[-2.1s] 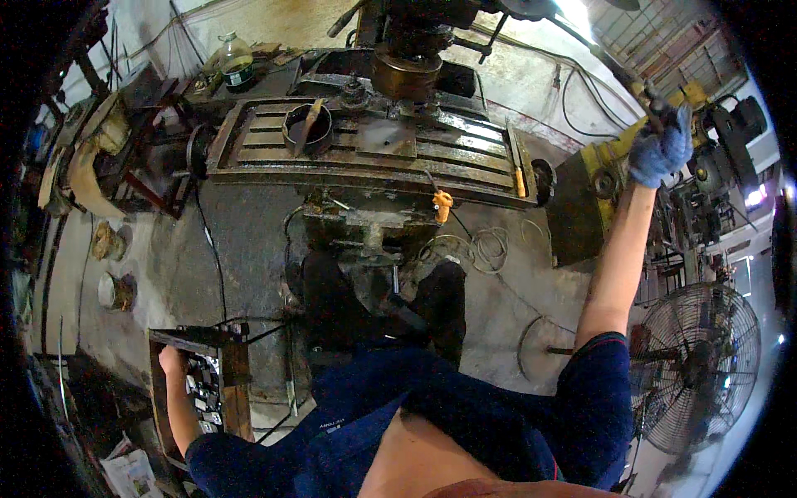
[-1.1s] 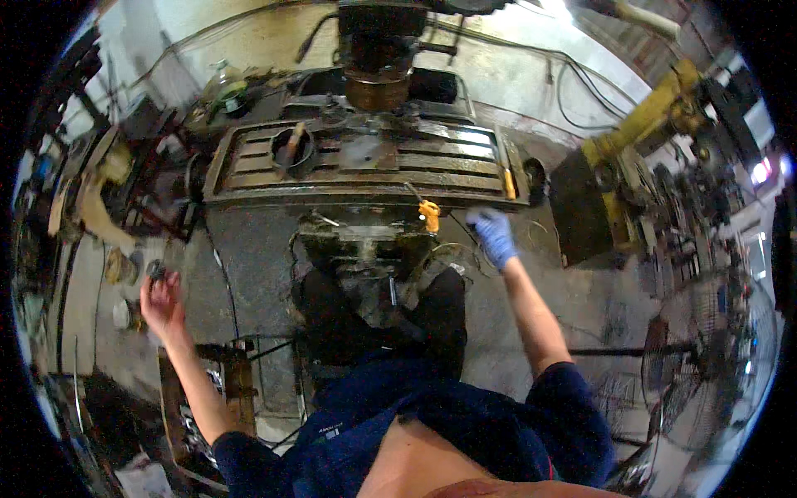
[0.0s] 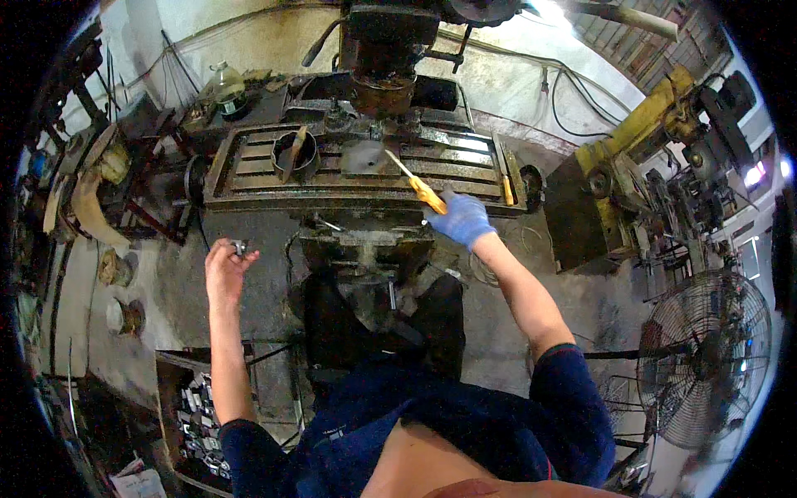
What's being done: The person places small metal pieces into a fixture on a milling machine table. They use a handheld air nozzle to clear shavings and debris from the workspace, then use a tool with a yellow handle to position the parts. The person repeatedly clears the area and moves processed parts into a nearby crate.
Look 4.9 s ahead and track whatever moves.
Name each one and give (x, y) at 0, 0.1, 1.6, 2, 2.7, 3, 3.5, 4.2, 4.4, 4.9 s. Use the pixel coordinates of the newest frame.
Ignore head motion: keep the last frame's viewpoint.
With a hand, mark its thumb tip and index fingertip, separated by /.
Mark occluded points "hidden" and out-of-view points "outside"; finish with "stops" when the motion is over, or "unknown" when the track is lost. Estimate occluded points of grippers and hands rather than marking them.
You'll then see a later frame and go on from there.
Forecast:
yellow air blow gun: (423, 190) (402, 174) (427, 218) stops
long machine feed lever: (620, 14) (620, 14) (620, 14) (620, 14) (586, 78) (585, 83) (572, 95) (575, 96) (570, 87) (577, 91)
small metal piece: (239, 248) (249, 249) (368, 147) (374, 132) stops
left hand: (229, 247)/(229, 250) (239, 246)/(241, 247) (368, 151)/(366, 145) (372, 140)/(363, 134) (370, 138)/(356, 136) (372, 137)/(357, 137) (371, 136)/(355, 139) (342, 146)/(332, 130) (294, 173)/(278, 153) (273, 170)/(269, 160)
right hand: (428, 213)/(446, 203) (414, 192)/(426, 190) (439, 232)/(445, 225) (487, 228)/(491, 218) (634, 115)/(627, 107) (626, 111)/(620, 106) (613, 128)/(609, 120) (615, 129)/(602, 122) (615, 125)/(607, 117) (620, 121)/(607, 113)

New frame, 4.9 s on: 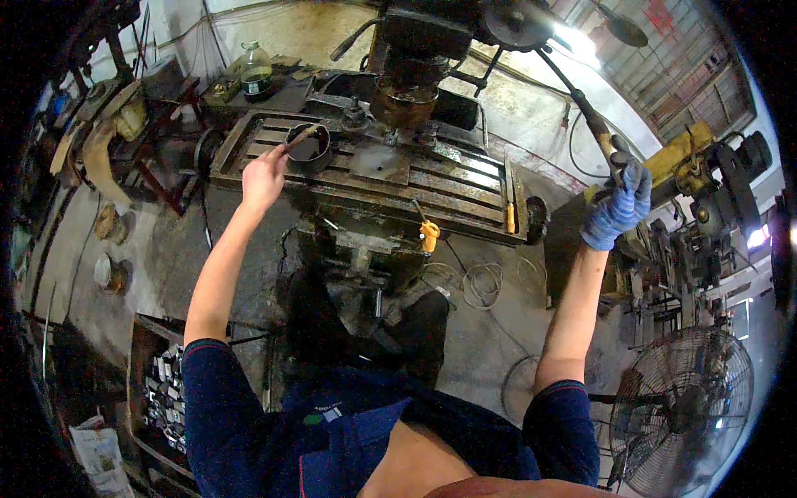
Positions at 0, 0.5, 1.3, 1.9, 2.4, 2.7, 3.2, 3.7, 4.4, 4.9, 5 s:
yellow air blow gun: (428, 232) (428, 232) (428, 232) (428, 232) (428, 232) (428, 232) (428, 232) (428, 232) (429, 231) (432, 211) (416, 199)
long machine feed lever: (598, 128) (596, 136) (581, 145) (569, 147) (585, 139) (598, 133) (634, 102) (641, 71) (651, 62) stops
wooden-handled oil brush: (298, 139) (358, 130) (374, 148) (371, 153) (372, 151) (376, 150) (384, 140) (329, 134) (310, 141) stops
left hand: (285, 157)/(282, 146) (355, 132)/(355, 130) (354, 150)/(358, 148) (351, 155)/(355, 153) (353, 157)/(355, 153) (358, 155)/(360, 151) (370, 146)/(371, 142) (316, 146)/(317, 139) (297, 165)/(289, 149) (207, 217)/(202, 210) (196, 226)/(191, 217)
right hand: (635, 165)/(624, 155) (627, 170)/(615, 160) (610, 181)/(596, 175) (599, 189)/(580, 184) (617, 177)/(600, 173) (633, 163)/(620, 155) (678, 121)/(675, 108) (676, 117)/(672, 100) (418, 244)/(422, 241) (433, 230)/(449, 220) (423, 221)/(435, 220)

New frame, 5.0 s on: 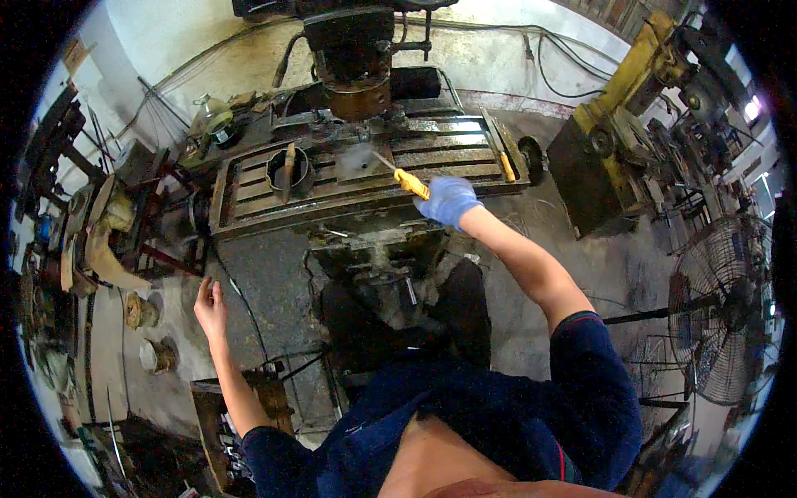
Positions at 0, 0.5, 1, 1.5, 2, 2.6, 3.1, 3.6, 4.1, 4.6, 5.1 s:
yellow air blow gun: (410, 182) (402, 166) (461, 186) (448, 209) (391, 273) (364, 304) (429, 189) (435, 209) stops
long machine feed lever: outside outside outside outside outside outside outside outside outside outside (561, 54)
small metal piece: hidden hidden hidden hidden (219, 407) (295, 302) (345, 183) (362, 144) (366, 133) stops
left hand: (217, 281)/(210, 274) (181, 337)/(175, 333) (226, 402)/(216, 398) (245, 387)/(236, 388) (222, 397)/(221, 402) (294, 293)/(295, 293) (343, 193)/(340, 185) (364, 149)/(362, 143) (365, 139)/(351, 135) stops
right hand: (425, 200)/(436, 195) (414, 181)/(433, 177) (468, 209)/(472, 205) (452, 231)/(457, 225) (404, 291)/(406, 275) (384, 318)/(399, 300) (423, 205)/(429, 198) (456, 226)/(461, 217) (501, 188)/(503, 183) (649, 6)/outside (617, 88)/(599, 82)

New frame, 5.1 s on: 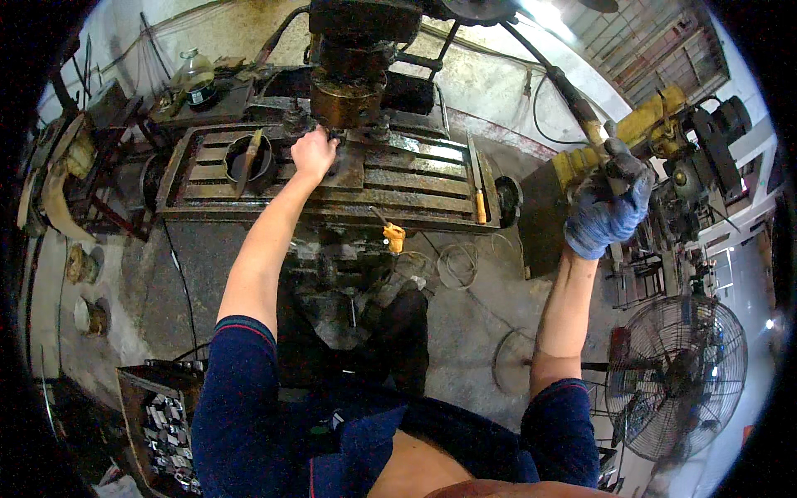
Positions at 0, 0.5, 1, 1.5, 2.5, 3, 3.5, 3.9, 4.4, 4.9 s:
yellow air blow gun: (394, 234) (394, 234) (394, 234) (394, 234) (394, 234) (394, 234) (394, 234) (391, 230) (367, 182) (369, 232)
long machine feed lever: (588, 118) (573, 125) (566, 128) (552, 140) (590, 124) (625, 79) (675, 51) stops
small metal piece: hidden hidden hidden hidden hidden (108, 350) (165, 282) (194, 280) (222, 297) (282, 262)
left hand: (335, 142)/(321, 139) (333, 157)/(320, 157) (142, 318)/(140, 314) (159, 396)/(148, 391) (154, 392)/(150, 384) (107, 349)/(108, 341) (155, 276)/(160, 269) (182, 269)/(189, 262) (216, 286)/(223, 281) (277, 255)/(281, 247)
right hand: (637, 176)/(619, 163) (630, 187)/(603, 184) (604, 182)/(600, 172) (586, 179)/(576, 172) (630, 165)/(625, 153) (674, 103)/(676, 82) (418, 256)/(417, 247) (379, 248)/(390, 241) (377, 208)/(391, 205) (381, 260)/(398, 252)

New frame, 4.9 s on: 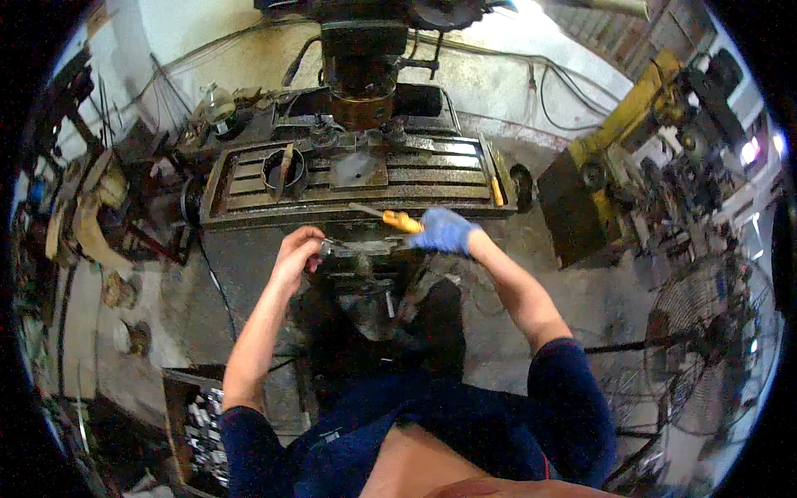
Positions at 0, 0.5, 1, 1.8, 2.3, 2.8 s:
yellow air blow gun: (398, 220) (440, 202) (423, 225) stops
long machine feed lever: (604, 2) (604, 2) (604, 2) outside (540, 84) (548, 89)
small metal piece: (324, 248) (358, 170) (358, 160) (364, 139) stops
left hand: (318, 245)/(322, 238) (357, 178)/(357, 161) (356, 167)/(353, 158) (365, 147)/(350, 142) (364, 148)/(349, 146) (305, 160)/(289, 149)
right hand: (411, 244)/(427, 237) (436, 221)/(436, 211) (431, 236)/(442, 227) (657, 22)/(644, 0) (608, 128)/(591, 122) (588, 127)/(588, 123)

